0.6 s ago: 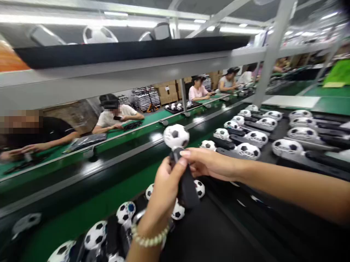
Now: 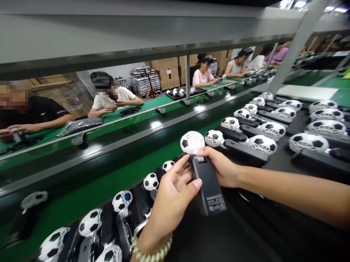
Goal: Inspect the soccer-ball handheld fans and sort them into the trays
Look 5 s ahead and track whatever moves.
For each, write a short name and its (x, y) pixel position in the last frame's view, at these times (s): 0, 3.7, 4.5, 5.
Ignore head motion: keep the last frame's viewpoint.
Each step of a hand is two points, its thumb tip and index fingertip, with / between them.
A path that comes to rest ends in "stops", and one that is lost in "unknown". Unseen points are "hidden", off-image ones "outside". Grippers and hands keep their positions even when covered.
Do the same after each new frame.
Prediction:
soccer-ball handheld fan: (203, 173) (338, 208) (331, 180) (327, 176)
right hand: (196, 154)/(193, 166) (329, 137)/(322, 129) (335, 179)/(317, 156) (323, 185)/(323, 166)

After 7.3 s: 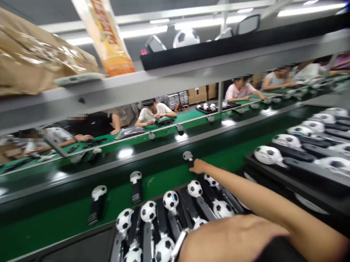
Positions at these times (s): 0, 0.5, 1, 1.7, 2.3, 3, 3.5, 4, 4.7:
soccer-ball handheld fan: (190, 161) (201, 144) (220, 150) (231, 145) (215, 154) (251, 169) outside hidden hidden
soccer-ball handheld fan: (136, 187) (136, 187) (153, 171) (201, 153) (198, 156) (211, 157) (241, 186) outside outside
right hand: (188, 159)/(192, 163) (200, 143)/(196, 146) (218, 145)/(214, 146) (231, 141)/(222, 146) (212, 149)/(206, 154) (241, 184)/(238, 152) outside unknown

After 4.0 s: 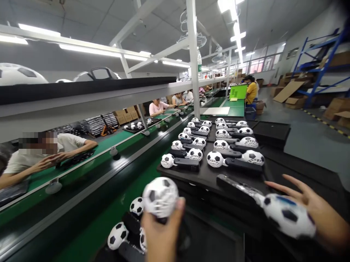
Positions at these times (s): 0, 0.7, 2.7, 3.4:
soccer-ball handheld fan: (164, 207) (220, 217) (181, 196) (140, 204)
soccer-ball fan with blue center: hidden hidden (101, 210) (110, 213)
left hand: (188, 199)/(173, 192) (227, 218)/(221, 206) (99, 204)/(107, 199) (97, 210)/(116, 195)
right hand: (269, 193)/(274, 173) (232, 230)/(218, 208) (178, 207)/(175, 192) (139, 191)/(127, 196)

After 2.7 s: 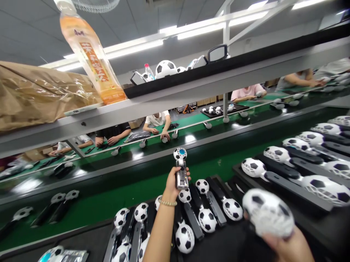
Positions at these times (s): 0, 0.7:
soccer-ball handheld fan: (265, 218) (214, 191)
soccer-ball fan with blue center: (181, 169) (188, 177)
left hand: (181, 164)/(185, 164) (182, 169)/(194, 167)
right hand: (254, 225)/(252, 204) (213, 176)/(201, 173)

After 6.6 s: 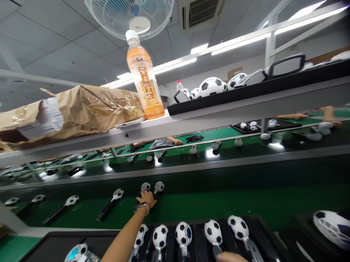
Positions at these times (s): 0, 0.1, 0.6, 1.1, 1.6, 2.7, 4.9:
soccer-ball handheld fan: (142, 195) (144, 193) (176, 185) (186, 222) (189, 220) (189, 219) hidden
soccer-ball handheld fan: (156, 193) (155, 192) (181, 189) (245, 229) (212, 230) (216, 230) outside
left hand: (156, 198)/(153, 194) (154, 197)/(151, 195) (185, 191)/(183, 195) (200, 222)/(197, 213) (189, 211)/(199, 214) (186, 216)/(203, 204) (207, 232)/(204, 215)

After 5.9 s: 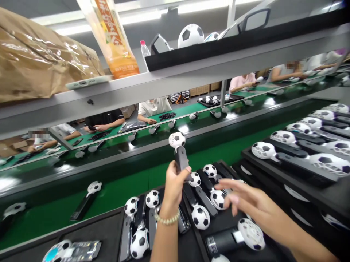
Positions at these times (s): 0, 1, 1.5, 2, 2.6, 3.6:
soccer-ball handheld fan: (181, 156) (219, 167) (216, 166) (215, 166) (208, 173) (197, 174)
left hand: (189, 165)/(184, 160) (230, 208)/(207, 166) (219, 190)/(211, 169) (218, 188)/(210, 169) (214, 190)/(208, 174) (207, 189)/(193, 175)
right hand: (232, 199)/(219, 186) (217, 161)/(211, 166) (214, 162)/(211, 169) (213, 162)/(211, 168) (208, 166)/(205, 186) (209, 175)/(206, 191)

